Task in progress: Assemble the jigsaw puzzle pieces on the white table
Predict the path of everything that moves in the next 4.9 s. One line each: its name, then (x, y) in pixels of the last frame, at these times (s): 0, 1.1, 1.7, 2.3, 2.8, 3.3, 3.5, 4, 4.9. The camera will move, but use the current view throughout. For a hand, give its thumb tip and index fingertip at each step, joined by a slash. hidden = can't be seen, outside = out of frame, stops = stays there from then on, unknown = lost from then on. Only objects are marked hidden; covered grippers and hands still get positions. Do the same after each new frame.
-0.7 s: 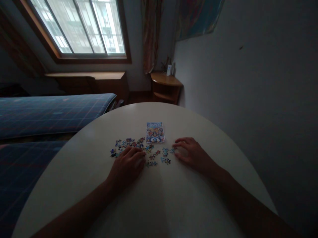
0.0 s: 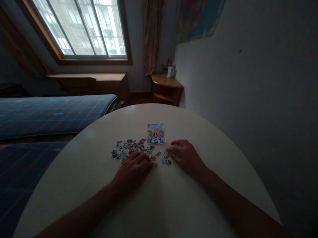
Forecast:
light blue puzzle piece: (164, 161) (157, 170) (156, 171) (157, 170) (157, 170) (160, 166) stops
left hand: (150, 166)/(154, 166) (148, 163)/(150, 165) (149, 167)/(153, 164) (152, 172)/(154, 166) (152, 169)/(153, 166) (150, 166)/(149, 169) (150, 166)/(150, 169) (150, 167)/(149, 169) (131, 149)/(132, 146)
right hand: (170, 152)/(167, 150) (161, 172)/(159, 170) (161, 172)/(159, 168) (162, 173)/(160, 167) (161, 171)/(162, 171) (162, 168)/(161, 168) (163, 167)/(161, 167) (162, 167)/(161, 167) (175, 154)/(171, 151)

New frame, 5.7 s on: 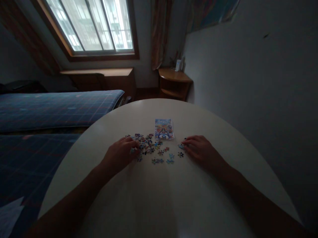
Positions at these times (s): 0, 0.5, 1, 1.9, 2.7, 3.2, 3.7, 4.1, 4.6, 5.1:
blue-green puzzle piece: hidden (140, 149) (141, 151) (148, 153) (160, 166) (160, 165) (162, 164) stops
left hand: (138, 150)/(137, 149) (139, 153)/(140, 152) (140, 154)/(143, 153) (145, 153)/(149, 154) (156, 167)/(159, 168) (156, 166)/(157, 163) (158, 166)/(159, 167) (160, 163)/(162, 162) (157, 163)/(159, 160) (154, 162)/(157, 161)
right hand: (185, 147)/(182, 144) (185, 148)/(181, 145) (184, 148)/(181, 145) (176, 157)/(172, 154) (173, 166)/(171, 164) (173, 166)/(172, 165) (172, 167)/(172, 165) (172, 166)/(172, 165) (173, 166)/(173, 165) (172, 170)/(167, 162)

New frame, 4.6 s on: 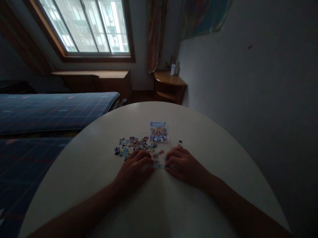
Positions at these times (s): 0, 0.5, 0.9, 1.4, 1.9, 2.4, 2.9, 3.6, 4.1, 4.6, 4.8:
joined strip of puzzle pieces: (155, 163) (154, 164) (151, 170) (154, 177) stops
light blue puzzle piece: (163, 167) (166, 167) (162, 168) (166, 167) (169, 167) stops
left hand: (152, 167)/(154, 163) (149, 165)/(151, 164) (146, 170)/(147, 173) (150, 179)/(152, 181) (148, 169)/(153, 167) (133, 151)/(136, 147) (125, 143)/(127, 139) (122, 143)/(124, 144) (124, 153)/(129, 152) (126, 151)/(128, 152) (127, 150)/(128, 151)
right hand: (167, 169)/(168, 168) (166, 173)/(161, 165) (166, 171)/(165, 170) (162, 175)/(156, 165) (174, 171)/(172, 166) (172, 168)/(167, 158) (179, 153)/(173, 149) (185, 147)/(179, 142) (185, 146)/(180, 141) (186, 147)/(181, 140) (189, 147)/(183, 138)

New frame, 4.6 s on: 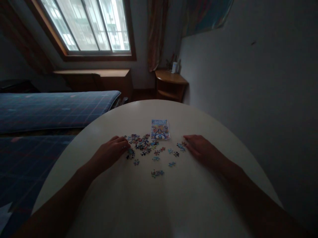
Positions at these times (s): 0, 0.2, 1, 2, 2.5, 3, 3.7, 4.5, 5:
blue patterned puzzle piece: (182, 149) (182, 149) (178, 148) (158, 160) (152, 162) (151, 164) (152, 164) (150, 162) (152, 165)
small blue puzzle piece: (179, 145) (179, 145) hidden hidden hidden hidden (183, 155) (159, 164) (157, 167)
left hand: (128, 148)/(130, 149) (129, 147)/(130, 149) (128, 147)/(130, 148) (155, 161)/(157, 160) (146, 161)/(151, 161) (146, 163)/(150, 162) (147, 164)/(149, 165) (143, 166)/(147, 165) (148, 178)/(153, 172)
right hand: (187, 145)/(182, 138) (190, 144)/(184, 135) (179, 150)/(175, 145) (159, 166)/(163, 162) (178, 155)/(176, 150) (182, 157)/(179, 148) (185, 158)/(184, 154) (161, 166)/(163, 167) (164, 174)/(159, 171)

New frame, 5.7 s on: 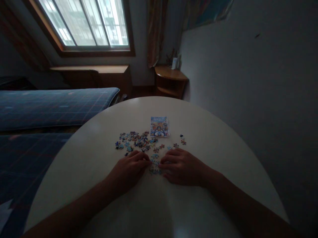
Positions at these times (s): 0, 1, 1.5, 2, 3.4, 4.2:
pale blue puzzle piece: hidden (170, 149) (165, 152) (159, 157) (157, 160) (155, 161)
left hand: (146, 165)/(152, 165) (149, 163)/(152, 163) (151, 160)/(154, 158) (155, 162)/(158, 158) (154, 162)/(156, 159) (149, 164)/(151, 156)
right hand: (164, 175)/(160, 170) (172, 151)/(169, 148) (167, 153)/(165, 152) (159, 158)/(161, 155) (159, 164)/(159, 162) (158, 165)/(157, 159)

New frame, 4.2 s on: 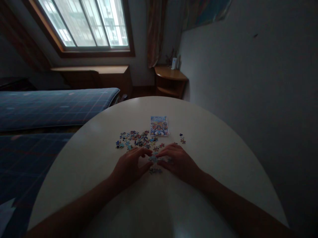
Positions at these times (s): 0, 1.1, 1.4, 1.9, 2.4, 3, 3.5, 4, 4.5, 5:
left hand: (149, 162)/(151, 155) (140, 150)/(143, 147) (138, 148)/(140, 144) (134, 147)/(136, 145) (126, 151)/(128, 148) (123, 156)/(124, 157) (121, 155)/(125, 155) (125, 147)/(128, 148) (117, 142)/(118, 140) (120, 148)/(121, 147)
right hand: (157, 163)/(157, 158) (165, 160)/(164, 156) (161, 149)/(159, 147) (151, 142)/(150, 141) (136, 148)/(134, 141) (142, 146)/(141, 146) (134, 146)/(132, 142) (135, 143)/(132, 142) (137, 148)/(135, 149) (133, 146)/(132, 146)

